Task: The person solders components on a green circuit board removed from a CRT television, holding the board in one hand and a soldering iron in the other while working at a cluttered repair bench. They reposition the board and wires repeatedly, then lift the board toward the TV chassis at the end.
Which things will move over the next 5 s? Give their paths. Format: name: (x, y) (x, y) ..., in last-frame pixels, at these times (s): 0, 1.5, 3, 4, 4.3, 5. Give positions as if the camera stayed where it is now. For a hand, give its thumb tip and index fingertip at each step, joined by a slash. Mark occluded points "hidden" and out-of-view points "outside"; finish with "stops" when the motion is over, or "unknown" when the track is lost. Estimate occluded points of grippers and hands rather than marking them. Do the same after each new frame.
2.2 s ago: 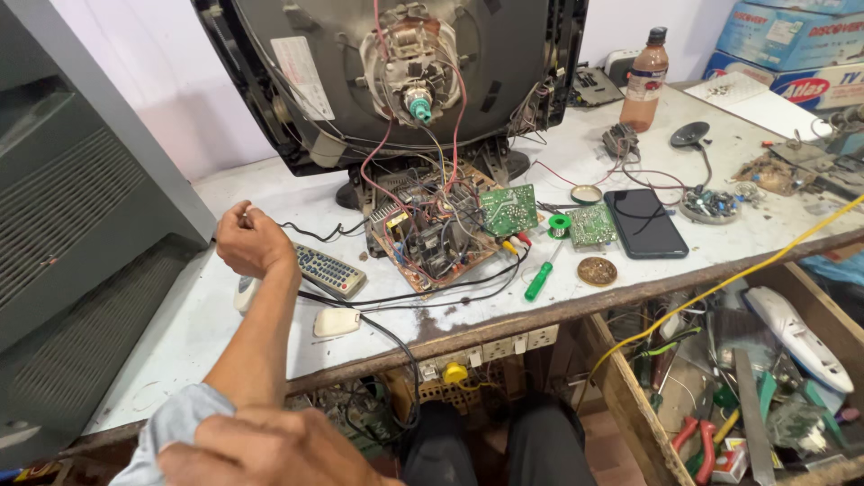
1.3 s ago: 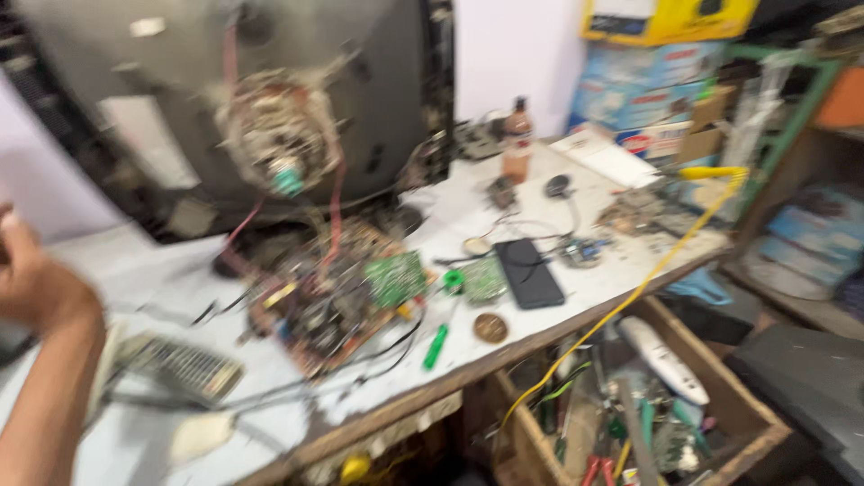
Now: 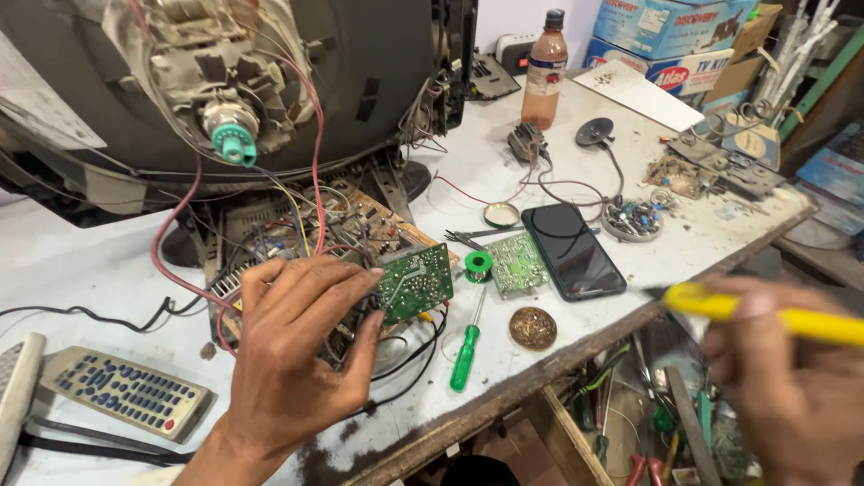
green circuit board with attached wires: (413, 282) (416, 288) (429, 270) (440, 266) (438, 265) (448, 254)
yellow soldering iron: (702, 301) (596, 362) (511, 239) (529, 223) (523, 218) (607, 403)
left hand: (376, 319)/(374, 277) (380, 329)/(374, 289) (383, 325)/(368, 268) (392, 310)/(384, 252) (390, 308)/(381, 260) (401, 300)/(388, 244)
right hand: (751, 296)/(721, 290) (639, 387)/(626, 359) (495, 271)/(530, 232) (510, 258)/(548, 223) (511, 252)/(552, 214) (672, 413)/(618, 379)

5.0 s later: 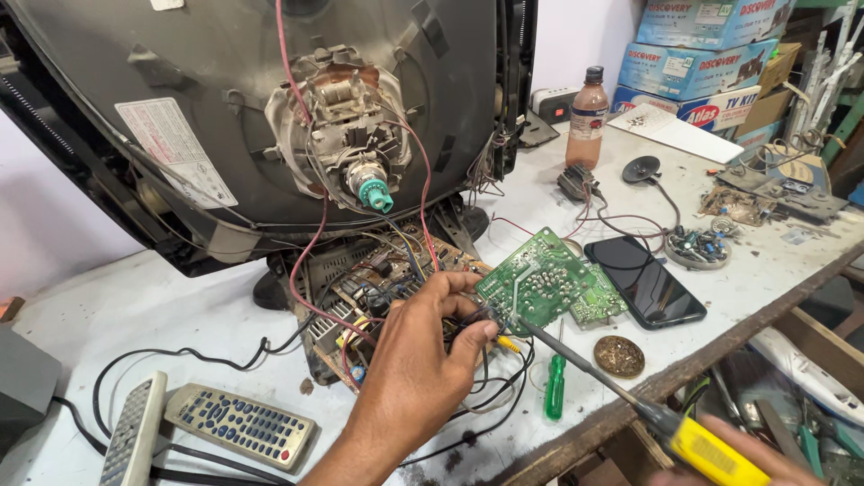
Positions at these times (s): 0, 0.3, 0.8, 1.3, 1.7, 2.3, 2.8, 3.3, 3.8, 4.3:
yellow soldering iron: (691, 440) (684, 426) (675, 419) (672, 420) (664, 425) (632, 449) (641, 442) (627, 446) (627, 445) (660, 443)
right hand: (766, 451)/(695, 416) (764, 440)/(688, 410) (752, 435)/(693, 412) (747, 441)/(683, 411) (732, 449)/(674, 412) (646, 428)/(632, 460) (656, 427)/(636, 437) (649, 471)/(629, 439) outside/(651, 435) (685, 424)/(669, 401)

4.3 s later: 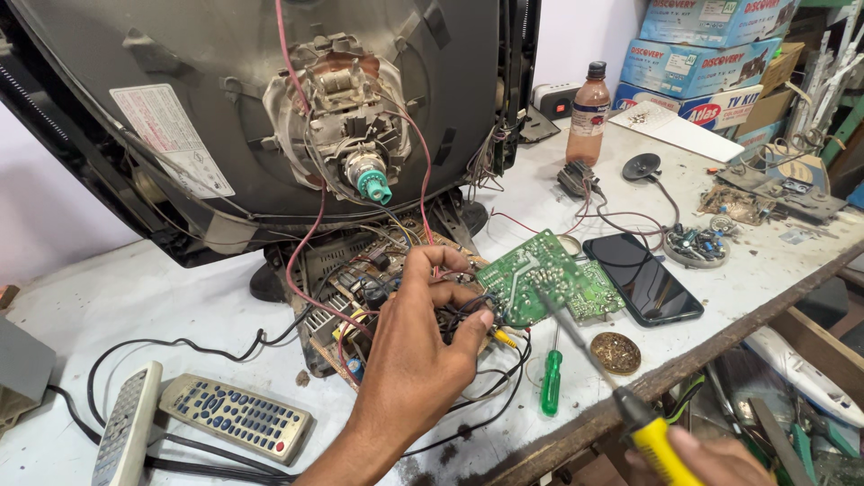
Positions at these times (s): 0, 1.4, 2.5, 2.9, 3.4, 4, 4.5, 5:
yellow soldering iron: (653, 440) (629, 451) (608, 449) (620, 449) (618, 449) (628, 437) stops
left hand: (483, 313)/(458, 268) (480, 329)/(482, 311) stops
right hand: (679, 421)/(663, 398) (647, 454)/(646, 457) outside/(622, 473) (643, 479)/(644, 463) (635, 482)/(628, 460) (647, 473)/(636, 432) (662, 478)/(657, 428) (669, 484)/(651, 443)

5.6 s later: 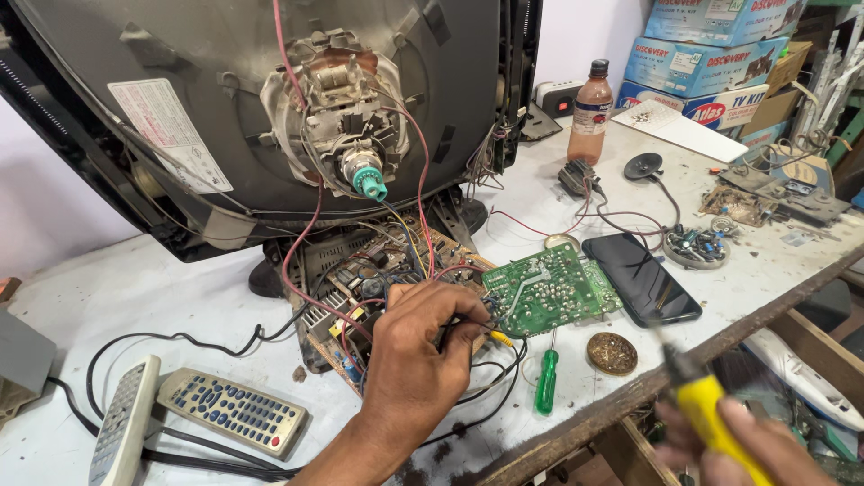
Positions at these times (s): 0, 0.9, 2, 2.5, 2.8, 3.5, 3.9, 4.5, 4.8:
green circuit board with attached wires: (540, 290) (535, 287) (519, 265) (509, 262) stops
yellow soldering iron: (699, 400) (623, 266) (610, 219) (589, 214) (591, 209) (578, 209) (587, 207) stops
left hand: (475, 323)/(474, 316) (489, 336)/(485, 319) (472, 323)/(473, 307) (473, 323)/(470, 311) (473, 324)/(473, 310) (470, 325)/(470, 315) (473, 332)/(472, 318) (483, 337)/(479, 317) (487, 341)/(480, 315)
right hand: (710, 401)/(682, 394) (583, 307)/(631, 267) (572, 261)/(617, 218) (561, 253)/(597, 211) (559, 250)/(597, 209) (548, 246)/(583, 205) (551, 248)/(592, 206) (554, 251)/(601, 205) (557, 250)/(599, 205)

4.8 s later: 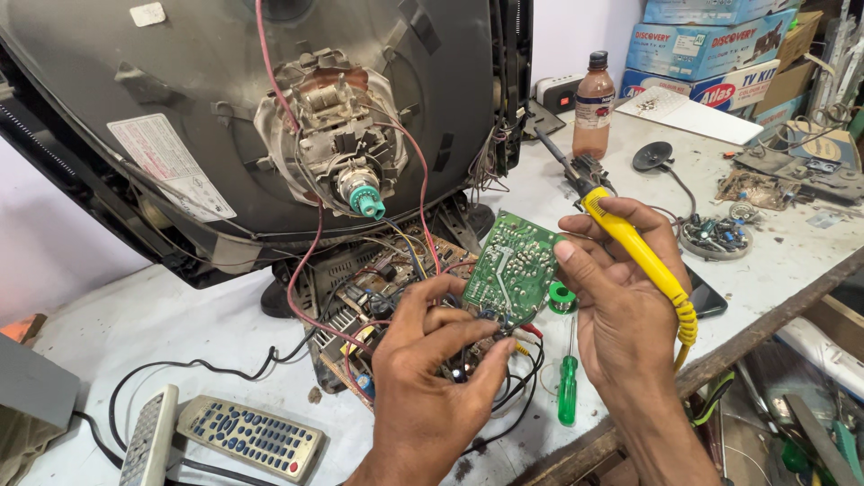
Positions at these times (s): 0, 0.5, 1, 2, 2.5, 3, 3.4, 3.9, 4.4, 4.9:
green circuit board with attached wires: (513, 267) (514, 270) (530, 278) (538, 345) (537, 331) (559, 335) (561, 354) (555, 363) (557, 365) (564, 363)
yellow soldering iron: (601, 205) (596, 217) (799, 357) (654, 320) (594, 294) (624, 297) (632, 321) (626, 342) (764, 481) (705, 485)
left hand: (503, 350)/(493, 325) (493, 342)/(488, 320) (497, 343)/(489, 321) (477, 378)/(477, 370) (438, 358)/(442, 343) (482, 422)/(485, 401) (518, 407)/(490, 365) (489, 371)/(494, 362) (498, 373)/(500, 364) (504, 369)/(506, 360)
right hand: (568, 252)/(609, 202) (567, 256)/(601, 211) (838, 384)/(830, 327) (606, 391)/(642, 345) (530, 374)/(586, 305) (548, 377)/(614, 306) (544, 390)/(615, 335) (543, 402)/(612, 352) (733, 450)/(711, 433) outside/(692, 448)

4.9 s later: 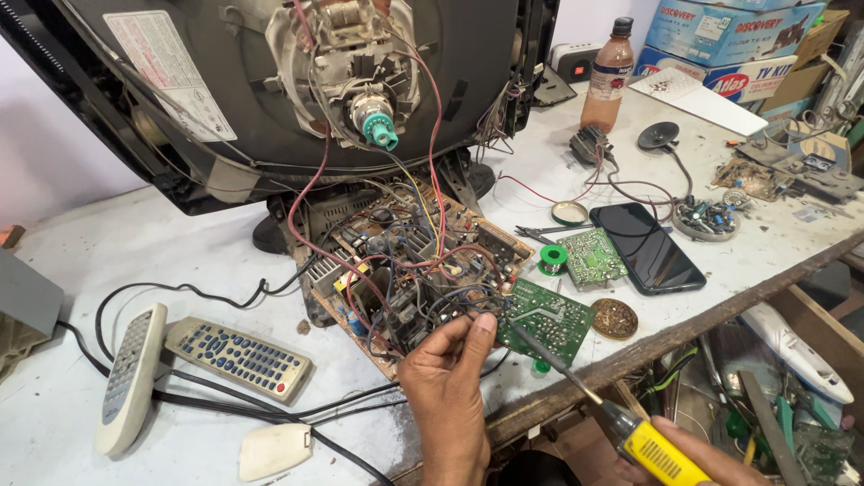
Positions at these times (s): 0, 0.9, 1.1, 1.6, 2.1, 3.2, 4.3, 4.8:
green circuit board with attached wires: (544, 323) (550, 320) (552, 321) (556, 317) (556, 312) (557, 303) stops
yellow soldering iron: (651, 447) (647, 432) (648, 433) (655, 430) (672, 438) (675, 435) (675, 467) (668, 469)
left hand: (487, 323)/(490, 316) (487, 323)/(492, 318) (489, 319)/(495, 319) (490, 315)/(498, 321) (489, 314)/(500, 315) (491, 308)/(503, 311) (496, 309)/(501, 307) (499, 307)/(503, 306)
right hand: (673, 474)/(644, 415) (701, 451)/(656, 411) (703, 457)/(659, 416) (715, 447)/(664, 415) (725, 455)/(675, 417) (732, 452)/(680, 417) (673, 430)/(649, 458) (674, 463)/(657, 447)

